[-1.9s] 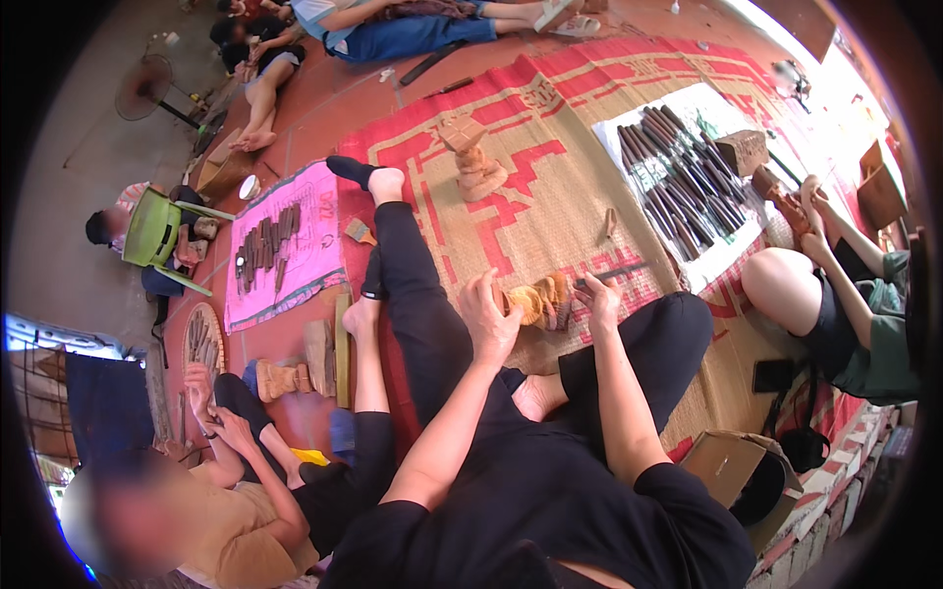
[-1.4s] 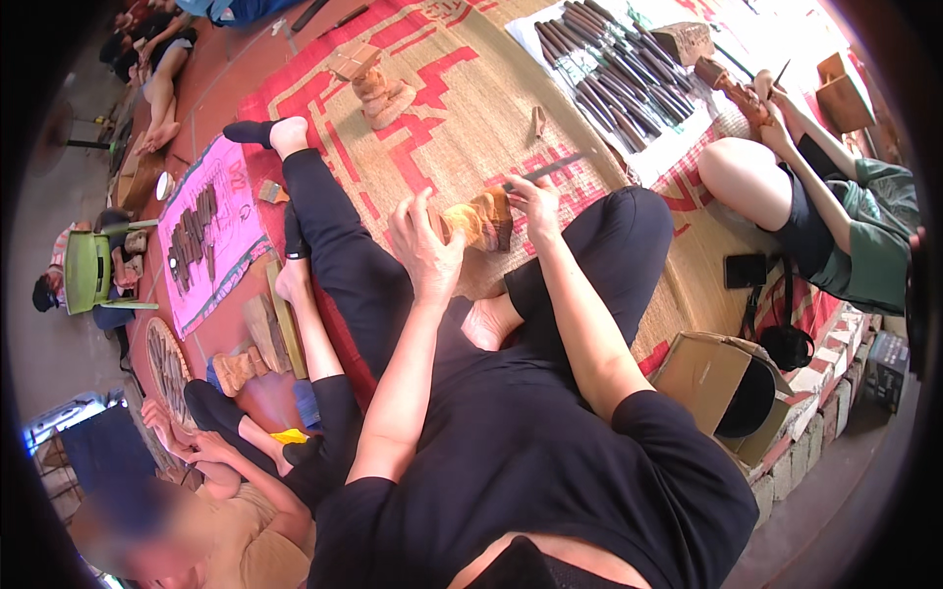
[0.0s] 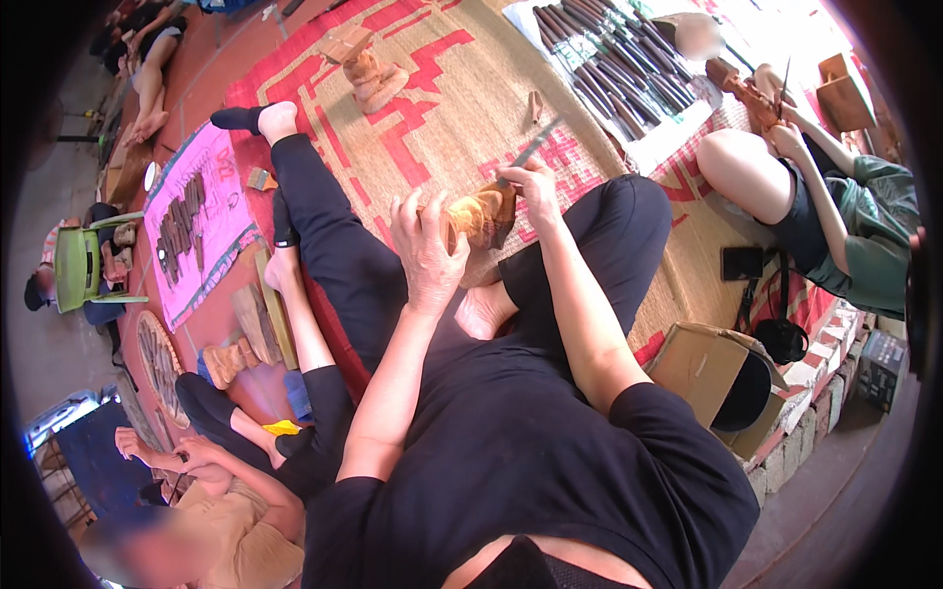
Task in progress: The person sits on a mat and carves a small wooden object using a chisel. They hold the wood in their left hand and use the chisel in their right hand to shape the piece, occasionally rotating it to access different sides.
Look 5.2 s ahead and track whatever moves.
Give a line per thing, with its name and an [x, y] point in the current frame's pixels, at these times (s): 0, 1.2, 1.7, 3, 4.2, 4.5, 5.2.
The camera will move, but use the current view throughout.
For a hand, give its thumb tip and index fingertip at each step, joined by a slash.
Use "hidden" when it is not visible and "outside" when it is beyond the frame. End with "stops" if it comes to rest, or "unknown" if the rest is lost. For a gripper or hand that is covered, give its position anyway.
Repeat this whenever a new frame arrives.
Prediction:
light wooden figurine with round base: [474, 218] [478, 215] [460, 201] [439, 206] [455, 209] stops
flat dark metal chisel: [528, 152] [546, 154] [528, 152] [544, 168] [539, 162] [525, 161] [532, 162]
left hand: [459, 237]/[442, 193] [458, 235]/[443, 192] [443, 231]/[462, 202] [399, 209]/[384, 199] [429, 220]/[415, 203] [445, 220]/[434, 204] [438, 216]/[425, 200]
right hand: [505, 168]/[506, 167] [520, 165]/[528, 169] [502, 179]/[508, 178] [506, 178]/[505, 181] [501, 184]/[500, 183] [490, 187]/[491, 186] [499, 179]/[501, 177]

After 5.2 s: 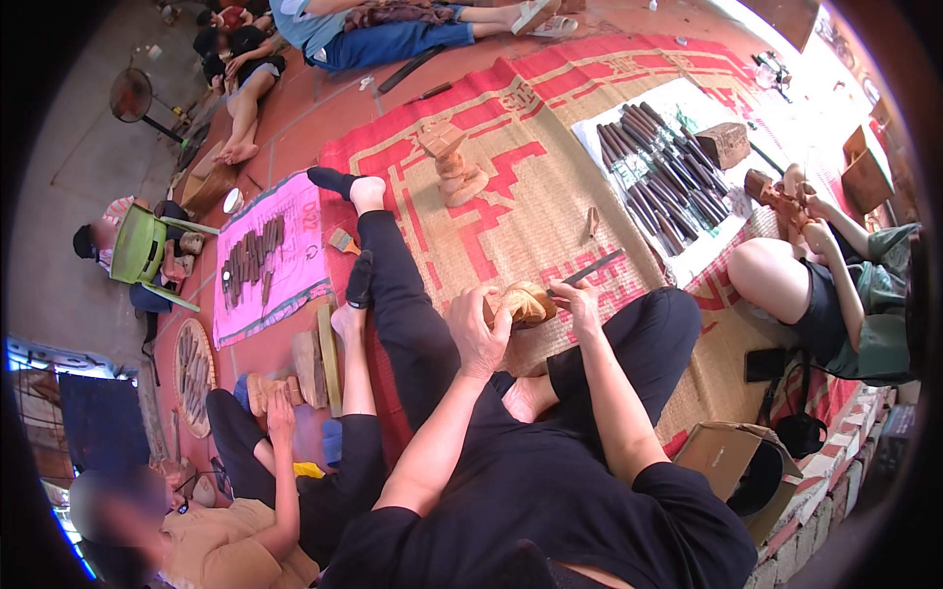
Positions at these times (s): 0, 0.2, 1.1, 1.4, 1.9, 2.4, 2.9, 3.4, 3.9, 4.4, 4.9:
left hand: [503, 308]/[494, 292] [509, 310]/[501, 294] [518, 323]/[510, 304] [515, 319]/[507, 301] [499, 314]/[488, 297] [502, 314]/[494, 297] [504, 311]/[496, 294] [492, 311]/[481, 294] [487, 309]/[477, 294] [494, 309]/[485, 293] [485, 307]/[476, 291]

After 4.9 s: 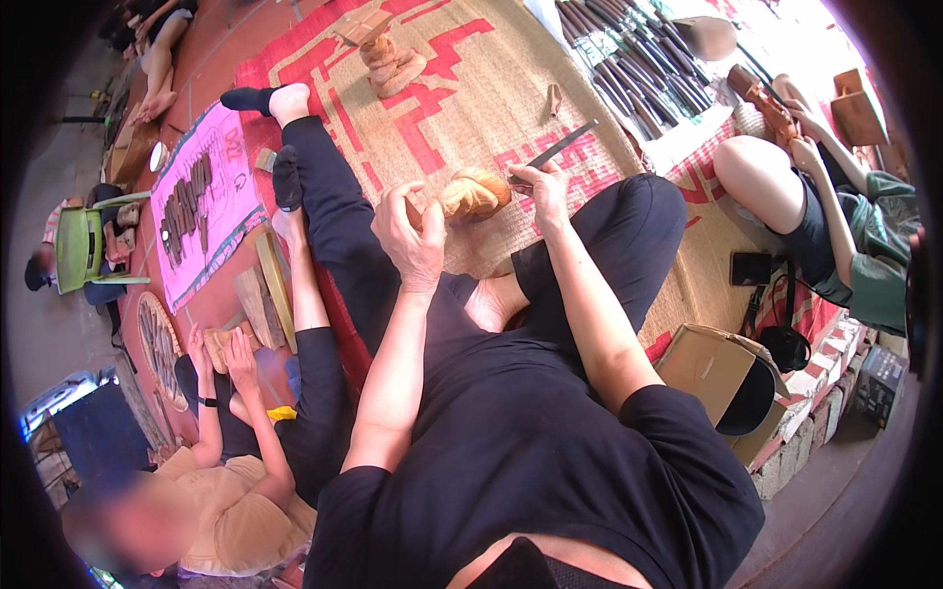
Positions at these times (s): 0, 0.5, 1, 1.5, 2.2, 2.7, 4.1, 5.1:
light wooden figurine with round base: [463, 197] [461, 195] [457, 196] [463, 196] [478, 199] [475, 199] [488, 209] [481, 226]
flat dark metal chisel: [553, 152] [549, 153] [535, 156] [557, 153] [550, 151] [534, 148] [534, 155] [528, 152]
left hand: [430, 206]/[418, 189] [427, 202]/[413, 186] [424, 203]/[413, 188] [430, 204]/[416, 189] [463, 213]/[449, 193] [452, 211]/[438, 192] [481, 230]/[471, 204] [491, 273]/[440, 213]
right hand: [515, 165]/[515, 164] [513, 166]/[513, 165] [499, 178]/[501, 175] [522, 165]/[523, 167] [512, 170]/[514, 170] [501, 171]/[503, 167] [506, 165]/[513, 169] [496, 170]/[500, 168]

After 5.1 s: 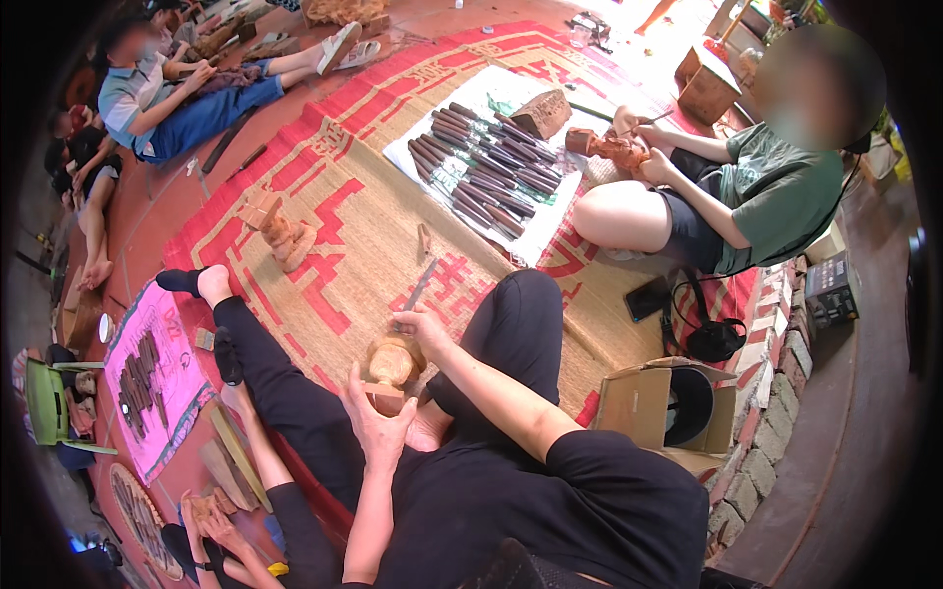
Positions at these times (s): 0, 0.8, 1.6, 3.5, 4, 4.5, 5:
light wooden figurine with round base: [390, 368] [366, 325] [346, 315] [221, 386] [323, 366] [334, 365] [336, 353]
flat dark metal chisel: [415, 292] [609, 179] hidden [515, 238] [560, 233] [618, 244] [486, 243]
left hand: [411, 403]/[354, 366] [360, 326]/[323, 310] [318, 308]/[293, 298] [219, 388]/[179, 373] [321, 358]/[295, 341] [334, 358]/[311, 342] [343, 351]/[320, 331]
right hand: [394, 315]/[397, 313] [556, 198]/[567, 192] [589, 292]/[586, 290] [489, 248]/[491, 247] [529, 238]/[529, 235] [593, 236]/[589, 233] [460, 254]/[460, 252]

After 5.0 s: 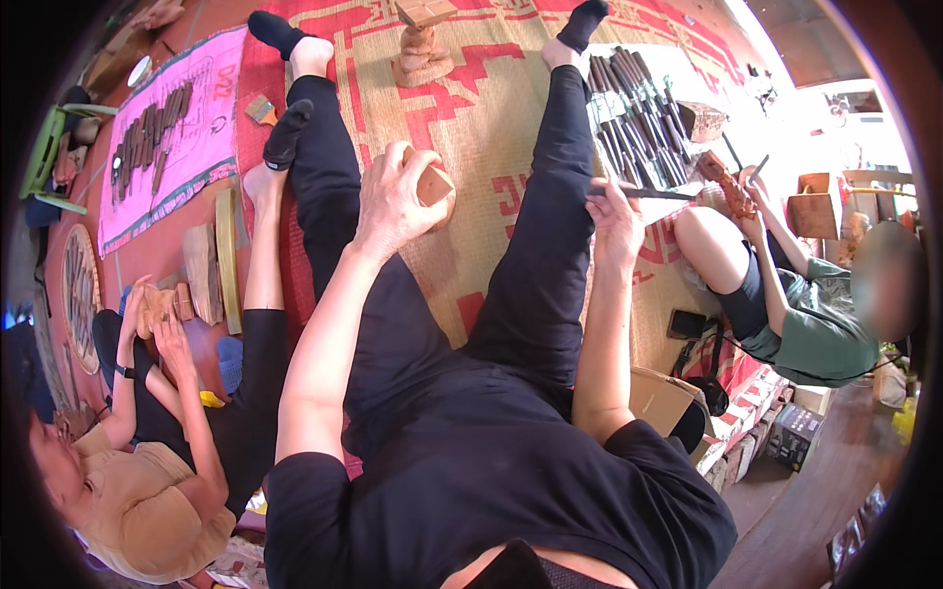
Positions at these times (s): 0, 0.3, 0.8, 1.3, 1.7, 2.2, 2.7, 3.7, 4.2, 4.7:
flat dark metal chisel: [642, 193] [529, 149] [480, 161] [499, 166] [490, 161] [487, 160] [479, 158] [481, 154] [482, 157] [491, 158]
left hand: [442, 195]/[435, 160] [419, 209]/[417, 158] [405, 224]/[387, 183] unknown
right hand: [613, 183]/[613, 182] [492, 156]/[495, 157] [447, 176]/[450, 175] [460, 173]/[462, 173] [456, 169]/[459, 169] [454, 171]/[455, 168] [448, 172]/[450, 169] [449, 166]/[448, 164] [449, 170]/[448, 168] [458, 170]/[456, 167]

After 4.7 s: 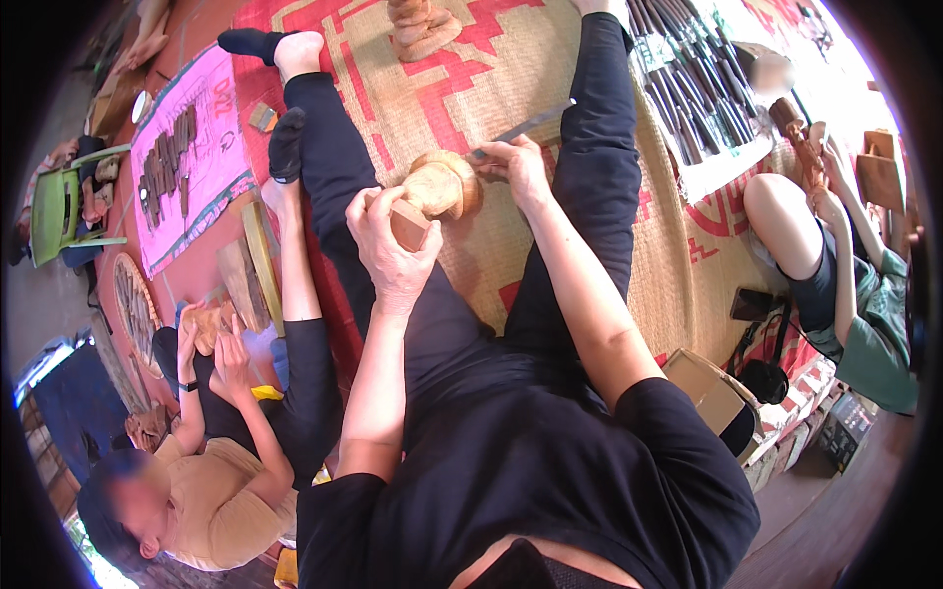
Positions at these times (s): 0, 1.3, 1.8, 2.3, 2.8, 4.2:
flat dark metal chisel: [522, 128] [520, 138] [515, 138] [510, 130] [504, 130] [501, 124]
right hand: [485, 146]/[484, 142] [479, 156]/[476, 152] [477, 157]/[475, 152] [470, 149]/[471, 147] [469, 153]/[467, 149] [465, 152]/[461, 149]

